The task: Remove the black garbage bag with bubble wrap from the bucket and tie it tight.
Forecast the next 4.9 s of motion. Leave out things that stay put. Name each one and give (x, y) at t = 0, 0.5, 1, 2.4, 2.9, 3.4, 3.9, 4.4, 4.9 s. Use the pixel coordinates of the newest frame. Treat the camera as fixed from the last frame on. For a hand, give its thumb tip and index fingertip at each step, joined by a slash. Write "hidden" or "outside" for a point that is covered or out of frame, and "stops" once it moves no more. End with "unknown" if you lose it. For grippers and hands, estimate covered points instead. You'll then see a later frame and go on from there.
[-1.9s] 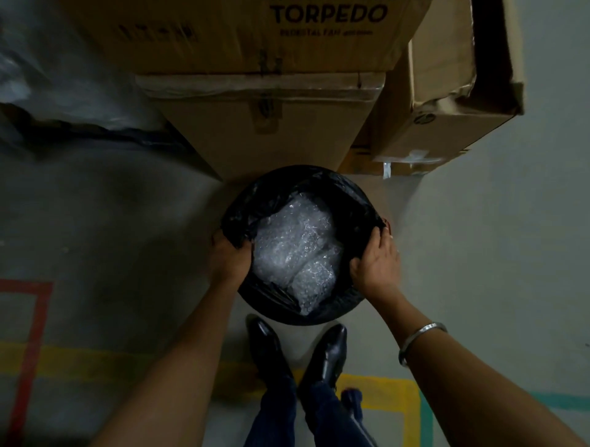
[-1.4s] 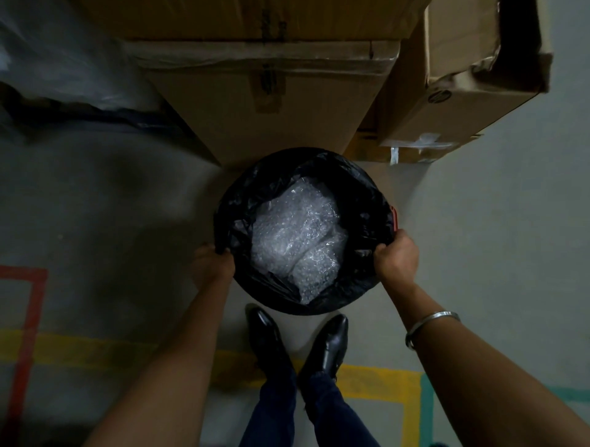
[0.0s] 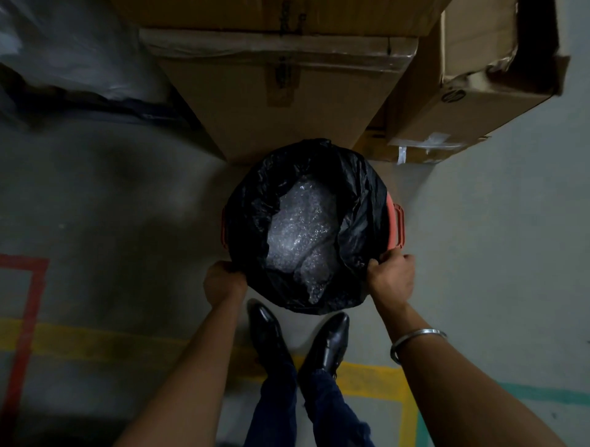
black garbage bag with bubble wrap: (306, 227) (308, 228) (304, 225) (325, 212) (319, 218) (323, 221) (316, 223) (316, 225) (313, 219)
left hand: (236, 273)/(235, 270) (261, 273)/(266, 283) (260, 246)/(253, 242) (316, 205)/(313, 197) (325, 171)/(284, 172) (286, 186)/(296, 174) (326, 222)/(317, 192) (285, 182)/(291, 181) (260, 176)/(268, 186)
right hand: (375, 259)/(385, 259) (360, 254)/(356, 274) (353, 238)/(354, 239) (328, 245)/(352, 199) (318, 246)/(309, 236) (355, 234)/(356, 213) (325, 206)/(318, 184) (339, 220)/(341, 225) (294, 240)/(315, 194)

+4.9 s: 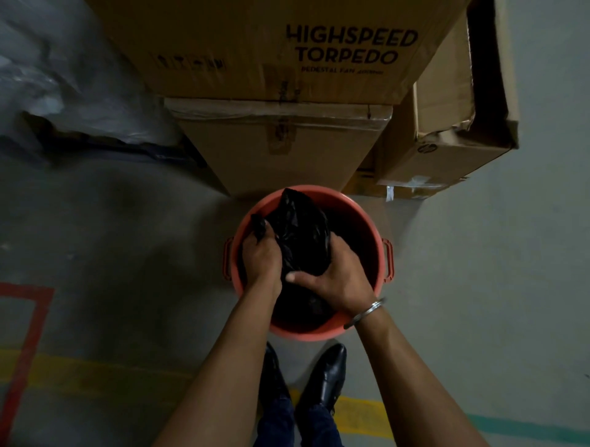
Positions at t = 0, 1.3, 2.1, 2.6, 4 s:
left hand: (260, 217)/(267, 224) (282, 236)/(286, 231) (298, 264)/(295, 256) (284, 249)/(301, 253) (295, 246)/(302, 256)
right hand: (288, 274)/(308, 233) (304, 262)/(301, 264) (313, 266)/(313, 258) (298, 284)/(303, 252) (300, 277)/(295, 251)

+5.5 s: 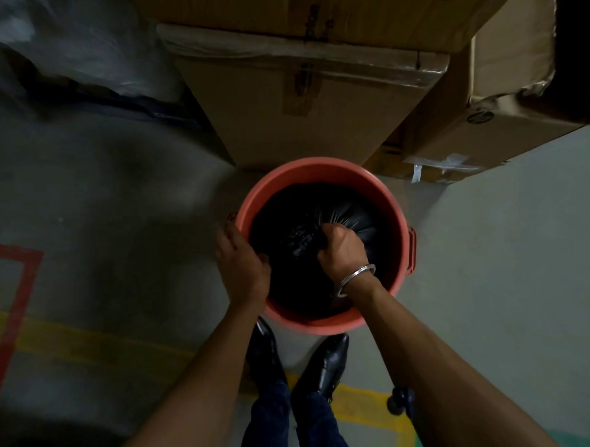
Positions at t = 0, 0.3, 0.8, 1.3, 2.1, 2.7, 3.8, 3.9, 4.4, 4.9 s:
red plastic bucket: (322, 245) (322, 245) (329, 249) (320, 243) (332, 247) (330, 246) (326, 247) (324, 244) (324, 238) (324, 233)
left hand: (262, 258)/(231, 226) (258, 274)/(241, 264) (259, 271)/(250, 266) (253, 273)/(248, 268) (268, 271)/(256, 259) (273, 291)/(266, 291) (263, 277)/(255, 272) (258, 274)/(253, 271) (258, 270)/(249, 267) (251, 262)/(243, 264)
right hand: (324, 247)/(323, 238) (324, 246)/(322, 237) (325, 243)/(322, 235) (315, 237)/(312, 235) (320, 233)/(317, 220) (314, 234)/(326, 247) (333, 214)/(339, 231) (320, 218)/(333, 238) (332, 218)/(338, 240) (322, 220)/(333, 241)

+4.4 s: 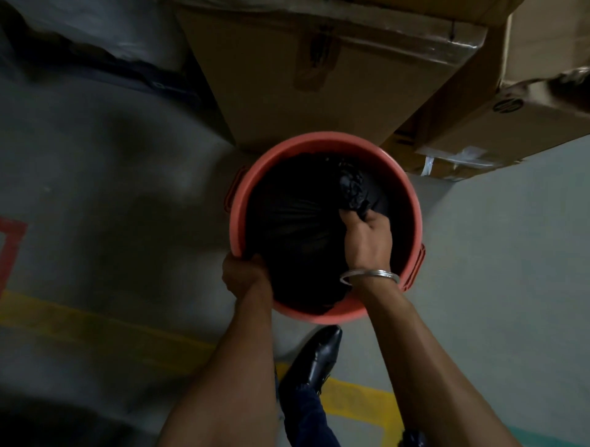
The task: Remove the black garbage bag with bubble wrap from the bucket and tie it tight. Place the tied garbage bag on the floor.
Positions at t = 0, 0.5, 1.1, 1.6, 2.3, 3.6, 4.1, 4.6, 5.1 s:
black garbage bag with bubble wrap: (323, 230) (316, 225) (320, 213) (325, 211) (336, 212) (523, 218) outside outside (575, 264)
red plastic bucket: (325, 228) (325, 223) (324, 212) (323, 214) (323, 216) (301, 213) stops
left hand: (255, 255)/(245, 252) (248, 247)/(239, 248) (246, 239)/(241, 242) (254, 238)/(242, 241) (230, 237)/(235, 239) (326, 190)/(313, 198) (502, 187)/(469, 196) outside/(561, 218) (551, 248)/(515, 218)
right hand: (340, 204)/(344, 228) (330, 204)/(341, 228) (335, 191)/(349, 218) (337, 182)/(350, 212) (356, 163)/(376, 207) outside outside outside outside

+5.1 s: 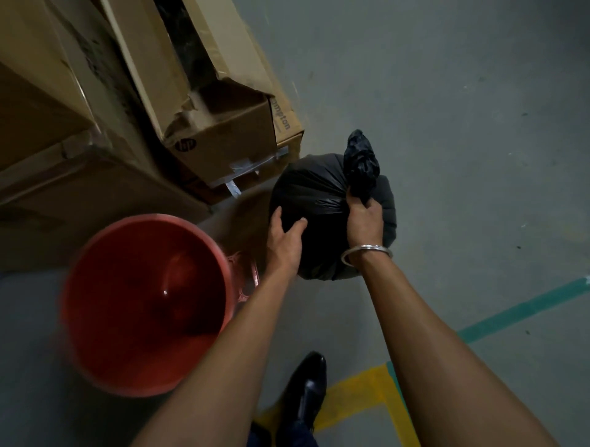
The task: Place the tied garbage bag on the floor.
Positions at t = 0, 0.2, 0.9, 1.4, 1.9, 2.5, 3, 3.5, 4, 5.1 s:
black garbage bag with bubble wrap: (332, 214) (327, 214) (329, 210) (320, 220) (316, 223) (311, 224) (313, 220) (309, 226) (281, 212) (256, 231)
left hand: (304, 217)/(279, 204) (311, 221)/(289, 207) (312, 233)/(297, 214) (304, 241)/(300, 239) (309, 235)/(304, 218) (303, 248)/(299, 218) (305, 239)/(298, 206) (300, 243)/(288, 234) (282, 213)/(275, 206) (266, 229)/(246, 194)
right hand: (350, 190)/(348, 191) (330, 204)/(332, 206) (325, 213)/(341, 202) (323, 214)/(326, 225) (318, 230)/(321, 212) (314, 241)/(315, 206) (317, 233)/(326, 191) (308, 239)/(307, 223) (292, 208)/(287, 191) (279, 226)/(288, 182)

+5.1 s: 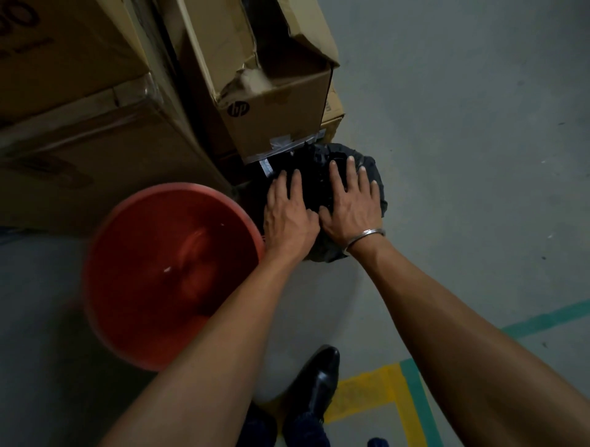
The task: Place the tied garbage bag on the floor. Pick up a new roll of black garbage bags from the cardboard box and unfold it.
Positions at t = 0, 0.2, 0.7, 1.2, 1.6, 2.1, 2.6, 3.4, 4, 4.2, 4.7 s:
left hand: (309, 208)/(293, 169) (286, 209)/(269, 164) (180, 223)/(146, 162) unknown
right hand: (322, 206)/(337, 161) (310, 203)/(329, 153) (216, 207)/(243, 132) unknown

